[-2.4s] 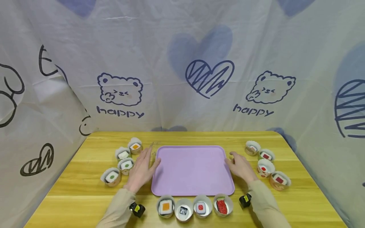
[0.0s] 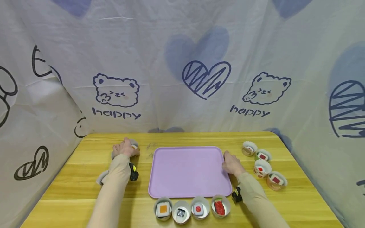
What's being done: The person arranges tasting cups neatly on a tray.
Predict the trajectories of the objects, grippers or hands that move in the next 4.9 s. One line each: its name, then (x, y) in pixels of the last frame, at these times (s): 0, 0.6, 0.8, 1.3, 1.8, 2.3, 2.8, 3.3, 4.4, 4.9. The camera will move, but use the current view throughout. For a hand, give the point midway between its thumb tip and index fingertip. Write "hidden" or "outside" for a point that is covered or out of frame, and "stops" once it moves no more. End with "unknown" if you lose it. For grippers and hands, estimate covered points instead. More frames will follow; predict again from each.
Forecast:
paper cup with orange-centered sushi: (133, 146) (134, 146) (134, 146) (134, 145) (135, 142) (142, 142) (148, 144) (157, 146) (163, 150) (164, 150)
left hand: (135, 144) (133, 143) (132, 143) (133, 143) (135, 141) (144, 140) (150, 141) (158, 143) (165, 147) (166, 147)

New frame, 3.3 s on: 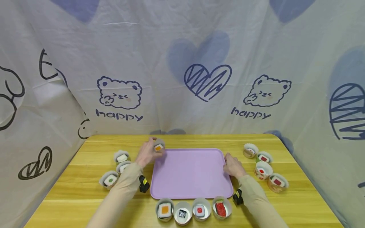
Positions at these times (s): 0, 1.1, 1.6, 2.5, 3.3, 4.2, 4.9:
paper cup with orange-centered sushi: (159, 147) (165, 152) stops
left hand: (159, 145) (167, 149) (168, 148) (167, 148) (166, 145) (137, 140) unknown

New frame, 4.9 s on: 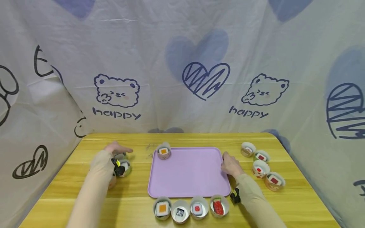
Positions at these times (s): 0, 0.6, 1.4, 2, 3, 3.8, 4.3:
green paper cup with white sushi: (119, 156) (122, 155) (126, 150) (139, 146) (167, 148) (182, 148) (183, 149)

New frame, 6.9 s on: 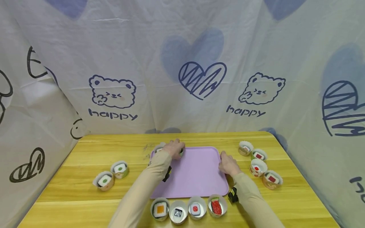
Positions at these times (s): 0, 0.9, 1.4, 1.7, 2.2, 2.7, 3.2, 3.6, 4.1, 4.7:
left hand: (181, 151) (184, 145) (173, 149) (156, 151) (135, 154) (128, 156) (123, 159) (124, 160) (124, 162) (125, 165)

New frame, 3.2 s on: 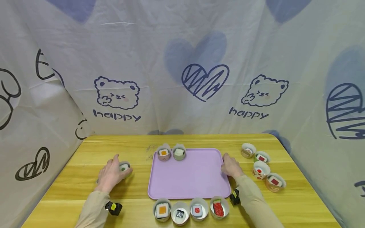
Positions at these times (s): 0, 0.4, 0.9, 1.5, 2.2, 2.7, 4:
green paper cup with green-centered sushi: (124, 168) (124, 169) (124, 169) (124, 169) (125, 168) (125, 166) (131, 162)
left hand: (126, 159) (127, 160) (127, 162) (128, 166) (127, 164) (127, 162) (134, 160)

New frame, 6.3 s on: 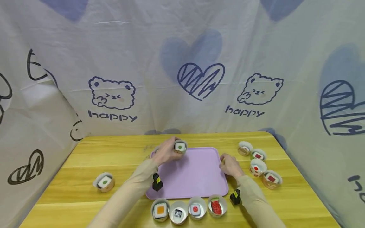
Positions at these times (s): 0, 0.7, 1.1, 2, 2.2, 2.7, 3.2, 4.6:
green paper cup with green-centered sushi: (180, 148) (190, 144) (194, 145) (193, 146) (193, 147) (191, 149) stops
left hand: (180, 147) (190, 144) (193, 144) (192, 145) (192, 146) (190, 146) (190, 146) (190, 149)

